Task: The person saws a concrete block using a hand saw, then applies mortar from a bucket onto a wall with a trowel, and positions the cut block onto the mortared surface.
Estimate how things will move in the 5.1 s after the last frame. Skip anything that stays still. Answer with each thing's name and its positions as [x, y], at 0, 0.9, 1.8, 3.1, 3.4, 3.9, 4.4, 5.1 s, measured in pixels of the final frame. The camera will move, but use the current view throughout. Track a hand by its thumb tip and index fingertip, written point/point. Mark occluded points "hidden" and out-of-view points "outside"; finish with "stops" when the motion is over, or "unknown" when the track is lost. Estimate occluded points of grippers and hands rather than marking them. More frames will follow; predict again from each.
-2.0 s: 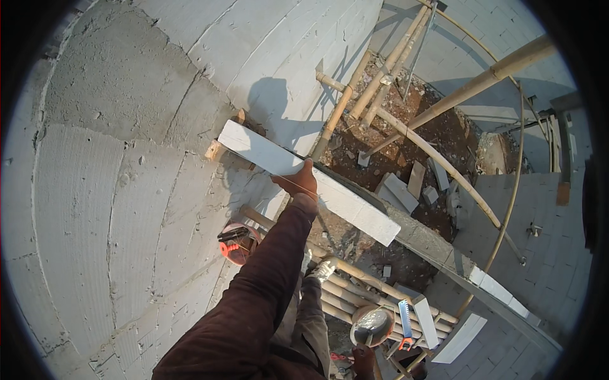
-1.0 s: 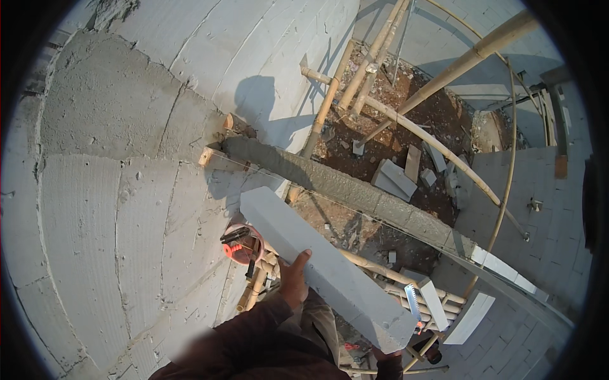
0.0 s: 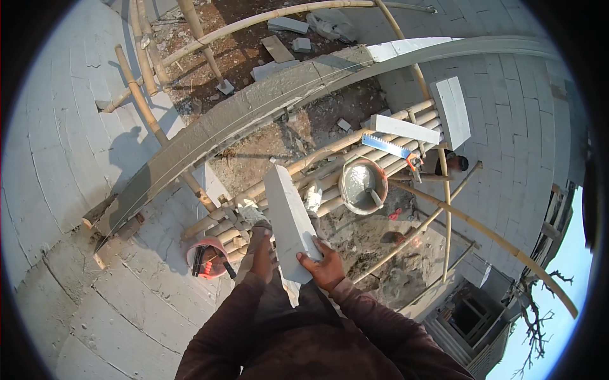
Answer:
long white concrete block: [292, 224] [294, 211] [269, 222] [276, 229] [267, 230] [262, 231] [261, 228] [266, 223]
mortar trowel: [370, 191] [370, 191] [352, 190] [275, 164] [138, 204] [113, 216] [138, 185] [204, 147]
left hand: [262, 233]/[269, 236] [291, 243]/[273, 219] [266, 270]/[236, 256] [301, 257]/[273, 245] [300, 249]/[272, 239] [295, 250]/[271, 237] [296, 252]/[269, 240] [292, 257]/[263, 244]
right hand: [297, 256]/[313, 240] [304, 212]/[305, 218] [351, 197]/[356, 202] [306, 180]/[309, 173] [164, 208]/[165, 198] [131, 212]/[116, 204] [162, 186]/[142, 179] [241, 168]/[234, 153]

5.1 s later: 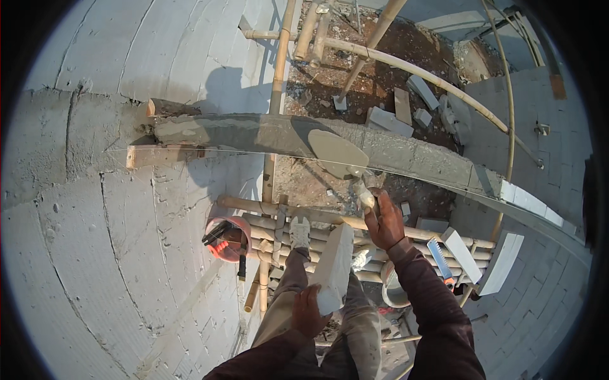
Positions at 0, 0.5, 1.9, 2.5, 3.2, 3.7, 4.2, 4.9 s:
mortar trowel: [344, 161] [415, 288] [338, 140] [186, 138] [429, 235] [404, 282] [404, 280] [333, 136]
left hand: [329, 312]/[317, 285] [306, 302]/[289, 278] [337, 311]/[324, 286] [349, 313]/[336, 286] [329, 313]/[319, 286] [310, 302]/[291, 278] [312, 305]/[295, 285] [344, 315]/[334, 289]
right hand: [366, 212]/[370, 192] [407, 302]/[411, 302] [373, 173]/[373, 152] [212, 151]/[203, 132] [423, 271]/[434, 260] [396, 290]/[399, 293] [400, 302]/[403, 299] [372, 170]/[370, 147]

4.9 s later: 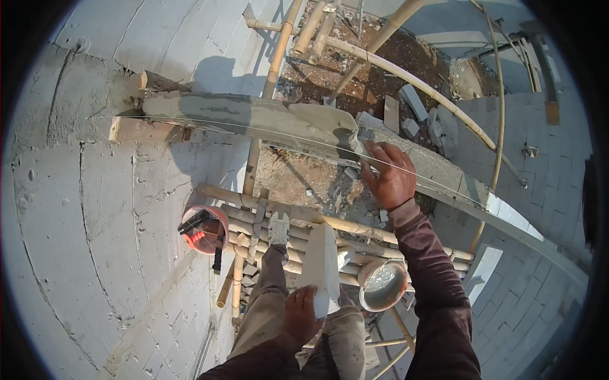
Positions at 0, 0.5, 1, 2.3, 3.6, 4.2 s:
long white concrete block: [321, 269] [316, 267] [318, 265] [325, 269] [317, 266] [334, 269]
mortar trowel: [331, 126] [190, 107] [326, 144] [388, 285] [239, 115] [424, 246]
left hand: [323, 315]/[315, 287] [333, 316]/[324, 287] [324, 316]/[316, 285] [307, 312]/[298, 288] [330, 312]/[327, 286] [316, 314]/[312, 285]
right hand: [367, 166]/[368, 142] [219, 126]/[211, 105] [350, 197]/[359, 176] [386, 307]/[390, 304] [279, 146]/[270, 124] [413, 281]/[426, 270]

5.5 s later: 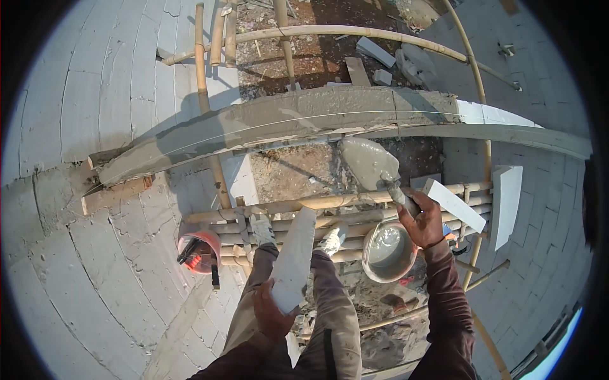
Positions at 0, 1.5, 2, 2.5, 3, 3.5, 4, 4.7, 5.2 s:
long white concrete block: [294, 260] [304, 249] [323, 227] [318, 228] [312, 224] [308, 224] [255, 228] [244, 239] [242, 234]
mortar trowel: [375, 168] [358, 239] [333, 235] [352, 223] [391, 267] [373, 253] stops
left hand: [294, 305]/[268, 280] [307, 284]/[284, 255] [329, 251]/[299, 211] [335, 248]/[310, 211] [325, 243]/[300, 211] [319, 247]/[289, 213] [186, 232]/[183, 223] [159, 256]/[168, 246] [188, 246]/[183, 233]
right hand: [398, 210]/[402, 193] [366, 284]/[375, 267] [357, 260]/[362, 245] [372, 274]/[371, 263] [397, 293]/[396, 297] [375, 271]/[384, 269] [312, 272]/[330, 242] [292, 254]/[306, 228] [302, 230]/[280, 224]

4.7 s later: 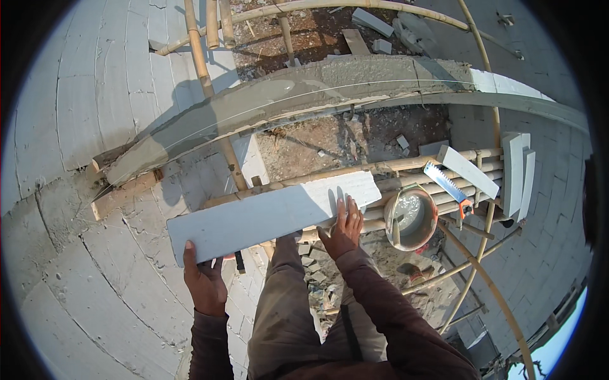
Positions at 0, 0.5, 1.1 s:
long white concrete block: [274, 217] [271, 212] [350, 210]
left hand: [187, 246]/[194, 233] [219, 230]/[209, 218] [240, 219]/[251, 208]
right hand: [321, 228]/[335, 201] [330, 202]/[306, 198] [375, 215]/[365, 206]

